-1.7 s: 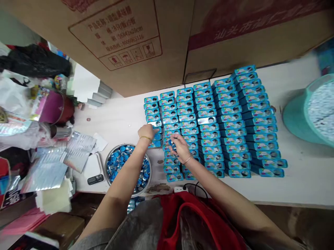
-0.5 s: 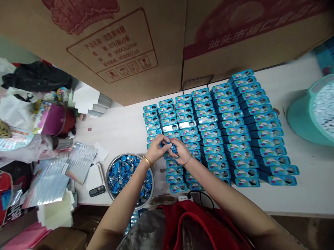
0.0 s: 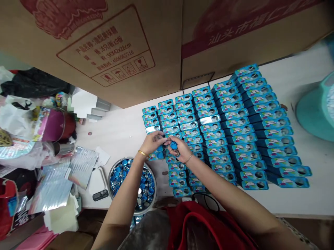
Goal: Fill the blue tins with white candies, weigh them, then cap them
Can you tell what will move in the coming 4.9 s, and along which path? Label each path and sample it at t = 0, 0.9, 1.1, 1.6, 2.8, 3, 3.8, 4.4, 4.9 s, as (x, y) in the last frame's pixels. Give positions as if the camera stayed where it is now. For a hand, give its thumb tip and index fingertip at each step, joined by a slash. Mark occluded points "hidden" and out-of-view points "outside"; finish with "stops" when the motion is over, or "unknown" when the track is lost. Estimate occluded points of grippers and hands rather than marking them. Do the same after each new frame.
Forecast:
first handful of blue caps: (174, 147) (178, 153) (176, 149) (173, 142) (169, 137) (168, 135) (169, 130) (168, 125) (172, 124)
round blue cap: hidden hidden hidden hidden hidden hidden (166, 126) (160, 116) (155, 110)
left hand: (165, 137)/(164, 136) (159, 142)/(158, 139) (155, 130)/(154, 130) (158, 129)/(154, 129) (162, 127)/(160, 125) (160, 125)/(160, 126) (166, 124)/(165, 123) (154, 111)/(147, 110) (171, 121)/(170, 121)
right hand: (170, 135)/(170, 140) (177, 144)/(174, 146) (174, 139)/(175, 145) (173, 130)/(173, 138) (167, 125)/(165, 133) (166, 124)/(163, 130) (169, 116)/(169, 124) (169, 114)/(167, 125) (174, 109)/(168, 120)

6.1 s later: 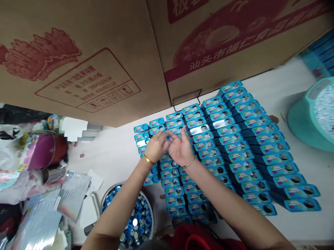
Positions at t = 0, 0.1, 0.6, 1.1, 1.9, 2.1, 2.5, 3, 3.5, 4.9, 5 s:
second handful of blue caps: hidden hidden hidden hidden hidden (135, 226) (136, 235) (168, 225) (192, 200) (186, 168) (186, 168)
round blue cap: (168, 138) (161, 133) (162, 121) stops
left hand: (167, 139)/(170, 137) (161, 132)/(163, 131) (162, 129)/(156, 129) (122, 194)/(120, 190) (126, 242)/(123, 233) (129, 248)/(125, 236) outside (145, 237)/(150, 234) (160, 176)/(159, 175) (176, 152)/(176, 155) (177, 151)/(177, 154)
right hand: (184, 127)/(167, 129) (182, 126)/(167, 127) (177, 133)/(171, 137) (136, 222)/(136, 209) (125, 225)/(125, 220) (127, 216)/(126, 219) (133, 220)/(128, 223) (167, 206)/(160, 218) (189, 185)/(179, 188) (184, 150)/(178, 160) unknown

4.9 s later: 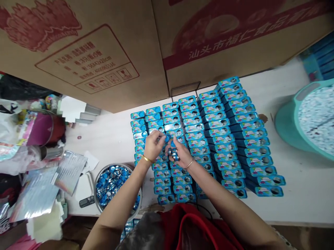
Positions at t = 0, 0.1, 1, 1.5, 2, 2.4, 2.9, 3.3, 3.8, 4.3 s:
second handful of blue caps: (173, 153) (173, 153) (175, 154) (174, 158) (177, 161) (175, 166) (179, 165) (175, 173) (181, 173) (182, 177)
left hand: (167, 138)/(166, 140) (168, 137)/(167, 140) (162, 129)/(156, 130) (163, 139)/(162, 141) (165, 137)/(162, 137) (163, 148)/(162, 150) (166, 142)/(162, 145) (168, 159)/(169, 159) (167, 150)/(162, 151) (167, 162)/(167, 165)

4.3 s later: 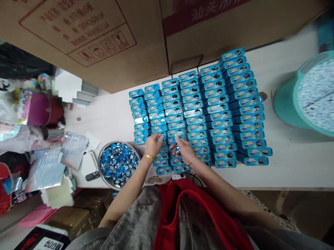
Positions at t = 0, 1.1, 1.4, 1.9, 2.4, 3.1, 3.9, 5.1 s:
second handful of blue caps: (177, 148) (180, 166) (180, 167) (181, 174) (181, 171) (181, 173) (184, 181) (184, 188)
left hand: (164, 137)/(164, 140) (163, 142)/(159, 144) (167, 145)/(163, 143) (165, 149)/(163, 151) (176, 163)/(174, 162) (167, 155)/(162, 157) (167, 163)/(164, 165) (172, 168)/(167, 170)
right hand: (175, 136)/(171, 142) (177, 153)/(172, 158) (178, 151)/(174, 163) (178, 167)/(176, 167) (178, 160)/(180, 164) (179, 166)/(181, 167) (181, 172)/(178, 175) (178, 178)/(178, 185)

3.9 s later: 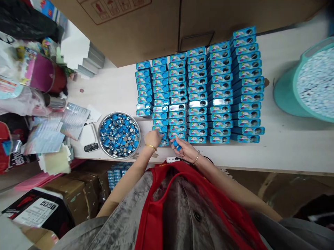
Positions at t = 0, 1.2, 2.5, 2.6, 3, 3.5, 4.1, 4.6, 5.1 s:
second handful of blue caps: (177, 145) (176, 153) (189, 149) hidden hidden hidden hidden hidden hidden
third handful of blue caps: hidden hidden hidden hidden hidden hidden hidden (119, 141) (127, 146)
left hand: (162, 135)/(159, 137) (167, 140)/(161, 142) (185, 148)/(187, 146) (183, 143)/(185, 142) (182, 132)/(177, 131) (140, 142)/(141, 142) (117, 163)/(119, 163) (117, 144)/(117, 142) (121, 152)/(118, 149)
right hand: (176, 137)/(172, 141) (172, 143)/(171, 152) (196, 135)/(186, 146) (196, 134)/(186, 143) (195, 134)/(188, 143) (141, 144)/(141, 137) (121, 147)/(117, 143) (114, 134)/(115, 136) (122, 136)/(122, 138)

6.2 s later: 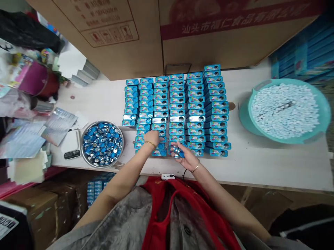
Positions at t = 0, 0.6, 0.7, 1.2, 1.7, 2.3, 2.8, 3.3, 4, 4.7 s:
third handful of blue caps: (178, 152) (172, 149) (171, 150) (169, 146) (175, 141) (172, 135) (175, 131) (176, 129) (178, 126) (176, 121)
left hand: (165, 137)/(160, 138) (161, 134)/(162, 135) (161, 133)/(160, 134) (167, 136)/(166, 133) (162, 126)/(161, 126) (168, 130)/(169, 127) (163, 120)/(160, 119) (176, 129)/(176, 127) (167, 114)/(164, 113) (164, 107)/(160, 108)
right hand: (177, 142)/(172, 144) (169, 138)/(165, 146) (167, 139)/(165, 148) (160, 144)/(164, 152) (170, 133)/(168, 138) (169, 123)/(168, 131) (173, 122)/(170, 124) (177, 116)/(171, 123) (180, 113)/(174, 123) (175, 113)/(171, 119)

